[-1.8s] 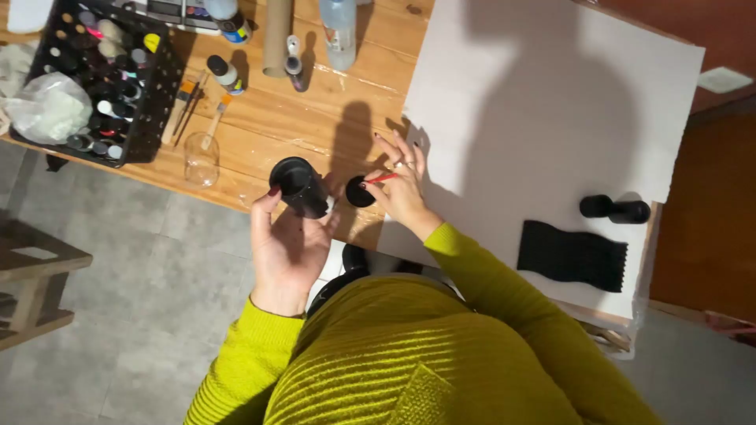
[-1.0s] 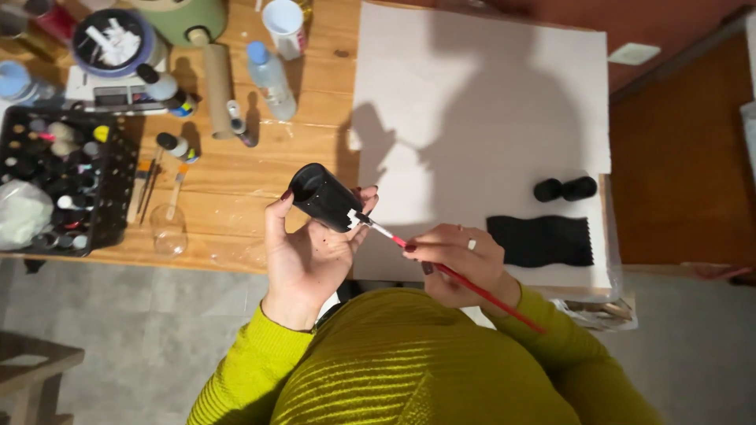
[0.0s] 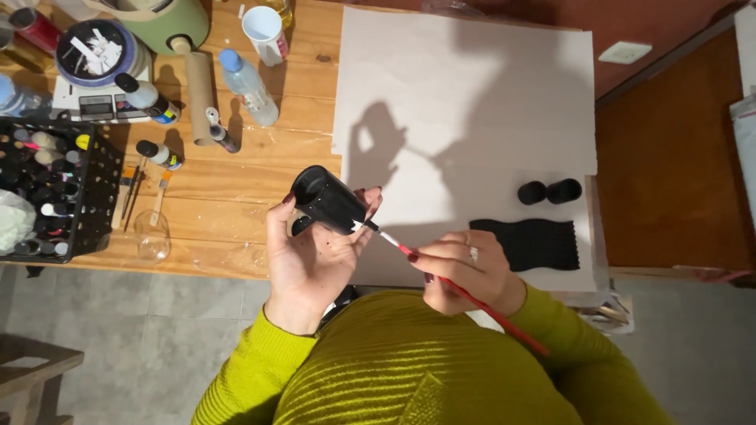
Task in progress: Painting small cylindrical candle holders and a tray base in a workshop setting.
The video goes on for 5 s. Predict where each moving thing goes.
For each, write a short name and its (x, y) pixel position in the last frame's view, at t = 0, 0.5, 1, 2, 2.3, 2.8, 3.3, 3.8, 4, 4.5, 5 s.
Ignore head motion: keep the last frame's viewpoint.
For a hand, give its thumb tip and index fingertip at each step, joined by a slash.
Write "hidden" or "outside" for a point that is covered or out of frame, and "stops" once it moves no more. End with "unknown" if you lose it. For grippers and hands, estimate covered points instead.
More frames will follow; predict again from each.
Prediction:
black cylindrical candle holder: (328, 201) (329, 198) (326, 198) (326, 201) (328, 202) (326, 199) (326, 198) (325, 200) (329, 203) (341, 211) (342, 212)
long red paintbrush: (456, 287) (441, 291) (436, 294) (443, 297) (449, 295) (446, 303) (442, 305) (470, 269) (497, 235) (495, 234) (489, 230)
left hand: (287, 195)/(353, 190) (287, 194)/(348, 186) (284, 193)/(351, 185) (282, 197)/(342, 186) (285, 198)/(346, 190) (287, 195)/(343, 187) (288, 196)/(341, 186) (289, 199)/(336, 190) (293, 198)/(335, 188) (309, 207)/(339, 195) (313, 208)/(341, 195)
right hand: (433, 264)/(417, 258) (422, 268)/(408, 261) (418, 273)/(406, 263) (422, 275)/(410, 268) (428, 268)/(412, 264) (422, 276)/(405, 266) (418, 276)/(402, 269) (441, 256)/(427, 250) (439, 233)/(432, 226) (427, 220)/(425, 224) (440, 225)/(434, 217)

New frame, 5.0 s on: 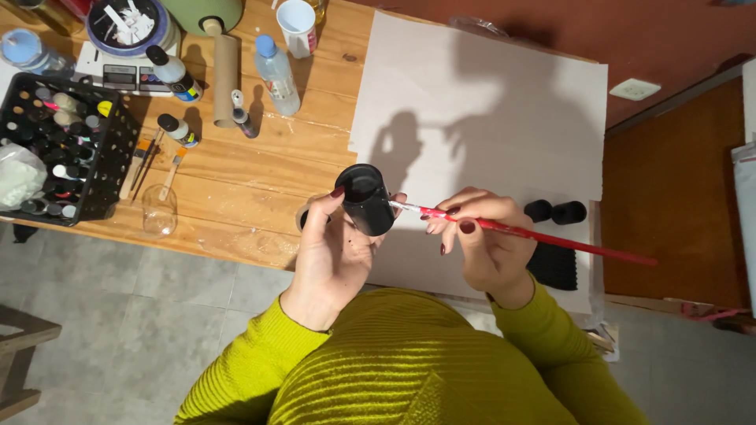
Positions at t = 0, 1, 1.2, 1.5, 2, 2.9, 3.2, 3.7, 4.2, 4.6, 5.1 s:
long red paintbrush: (516, 231) (532, 232) (535, 233) (535, 237) (528, 243) (513, 276) (526, 244) (483, 298) (488, 292) (456, 293) (461, 300)
left hand: (337, 192)/(366, 183) (343, 196)/(366, 184) (344, 200)/(352, 194) (343, 201)/(348, 196) (344, 198)/(361, 187) (342, 196)/(371, 185) (344, 197)/(371, 184) (338, 193)/(370, 185) (332, 194)/(365, 184) (341, 195)/(356, 190) (338, 193)/(350, 188)
right hand: (467, 221)/(461, 213) (469, 219)/(465, 214) (464, 218)/(462, 215) (458, 222)/(459, 219) (460, 227)/(460, 225) (453, 236)/(450, 233) (465, 224)/(458, 224) (442, 258)/(440, 258) (441, 251)/(437, 249) (427, 256)/(424, 245) (425, 261)/(421, 252)

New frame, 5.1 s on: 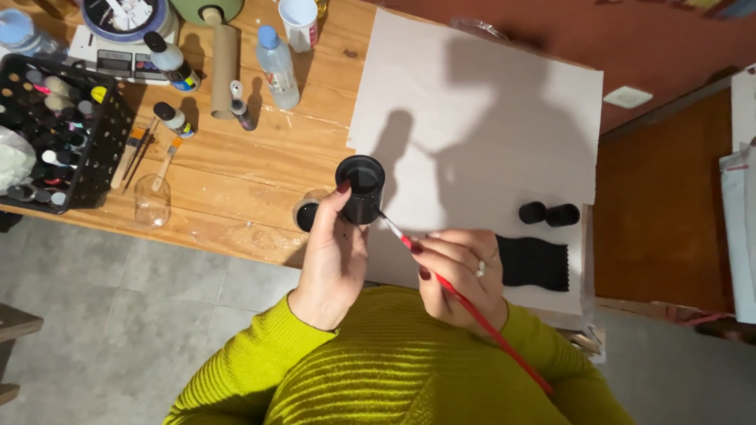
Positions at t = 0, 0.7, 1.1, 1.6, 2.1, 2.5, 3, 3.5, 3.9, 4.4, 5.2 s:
black cylindrical candle holder: (360, 188) (366, 188) (365, 190) (360, 188) (361, 191) (359, 191) (361, 189) (359, 188) (369, 191) (377, 215) (377, 208)
long red paintbrush: (463, 301) (487, 296) (484, 298) (465, 300) (467, 303) (470, 304) (450, 307) (468, 302) (542, 264) (488, 203) (465, 202)
left hand: (340, 191)/(352, 187) (353, 198)/(360, 179) (351, 200)/(359, 180) (343, 195)/(351, 189) (343, 197)/(350, 193) (338, 193)/(350, 188) (339, 192)/(351, 188) (336, 188)/(354, 182) (350, 198)/(369, 182) (354, 226)/(369, 202) (337, 206)/(373, 194)
right hand: (428, 261)/(425, 252) (438, 250)/(429, 240) (436, 250)/(428, 240) (431, 261)/(428, 255) (431, 264)/(423, 257) (435, 265)/(426, 257) (418, 269)/(408, 261) (435, 267)/(426, 257) (498, 244)/(484, 238) (432, 205)/(419, 204) (423, 207)/(405, 202)

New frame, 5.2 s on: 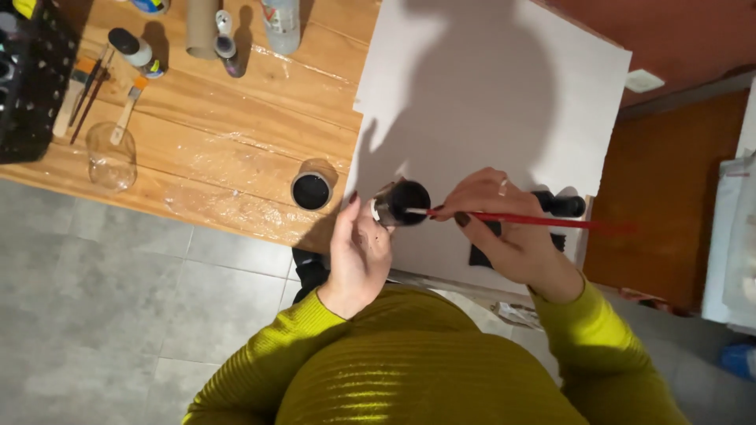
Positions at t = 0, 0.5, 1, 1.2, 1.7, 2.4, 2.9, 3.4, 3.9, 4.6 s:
black cylindrical candle holder: (400, 203) (416, 212) (410, 218) (411, 210) (422, 216) (380, 256) (246, 252) (274, 208) (375, 175) (456, 182)
long red paintbrush: (520, 220) (569, 189) (553, 222) (554, 220) (589, 199) (641, 242) (377, 197) (365, 193) (469, 314) (534, 335)
left hand: (352, 199)/(395, 185) (341, 195)/(403, 190) (328, 198)/(388, 171) (335, 198)/(409, 182) (333, 200)/(421, 196) (299, 213)/(385, 189) (160, 246)/(249, 200) (179, 215)/(275, 177) (277, 150)/(409, 134) (354, 144)/(512, 151)
right hand: (464, 217)/(445, 212) (494, 217)/(480, 221) (474, 231)/(459, 229) (475, 237)/(458, 238) (500, 236)/(484, 238) (562, 256)/(543, 255) (356, 200)/(350, 199) (349, 202)/(344, 200) (470, 306)/(463, 304) (535, 325)/(526, 320)

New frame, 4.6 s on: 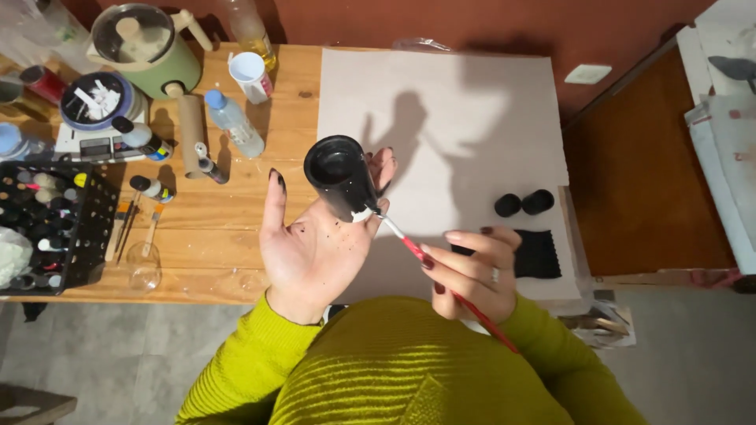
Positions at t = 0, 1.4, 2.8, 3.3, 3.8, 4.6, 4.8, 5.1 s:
black cylindrical candle holder: (341, 178) (354, 184) (231, 242) (218, 249) (239, 228) (285, 215) stops
long red paintbrush: (446, 281) (450, 305) (346, 242) (325, 244) (410, 231) (389, 326) (404, 324) (409, 321)
left hand: (271, 169)/(367, 151) (280, 182)/(366, 156) (153, 262)/(240, 212) (136, 275)/(218, 223) (162, 250)/(245, 207) (200, 231)/(290, 194) stops
right hand: (446, 274)/(435, 270) (439, 293)/(423, 281) (334, 249)/(329, 247) (315, 256)/(311, 253) (384, 237)/(380, 230) (378, 314)/(359, 310) (393, 311)/(379, 307) (394, 306)/(381, 302)

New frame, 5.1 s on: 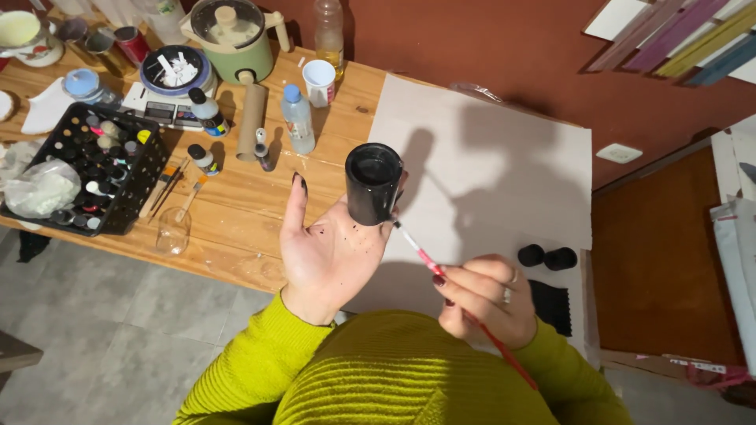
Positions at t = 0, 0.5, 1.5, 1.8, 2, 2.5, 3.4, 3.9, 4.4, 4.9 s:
black cylindrical candle holder: (373, 183) (374, 184) (383, 183) (381, 183) (383, 185) (389, 186) (390, 191) (395, 197) (401, 203) (404, 205)
long red paintbrush: (464, 305) (455, 312) (462, 317) (470, 318) (474, 317) (494, 303) (504, 293) (554, 306) (568, 328) (552, 354)
left hand: (295, 174)/(382, 162) (296, 174)/(386, 165) (303, 171)/(390, 165) (304, 170)/(393, 163) (306, 170)/(394, 161) (319, 168)/(410, 163) (323, 167)/(414, 166) (324, 176)/(414, 174) (328, 181)/(416, 179) (330, 183)/(417, 182)
right hand: (450, 289)/(443, 281) (440, 301)/(434, 294) (450, 301)/(441, 288) (457, 305)/(452, 292) (461, 300)/(455, 288) (481, 287)/(473, 279) (488, 272)/(480, 270) (505, 279)/(507, 275) (512, 288)/(517, 273) (489, 304)/(489, 291)

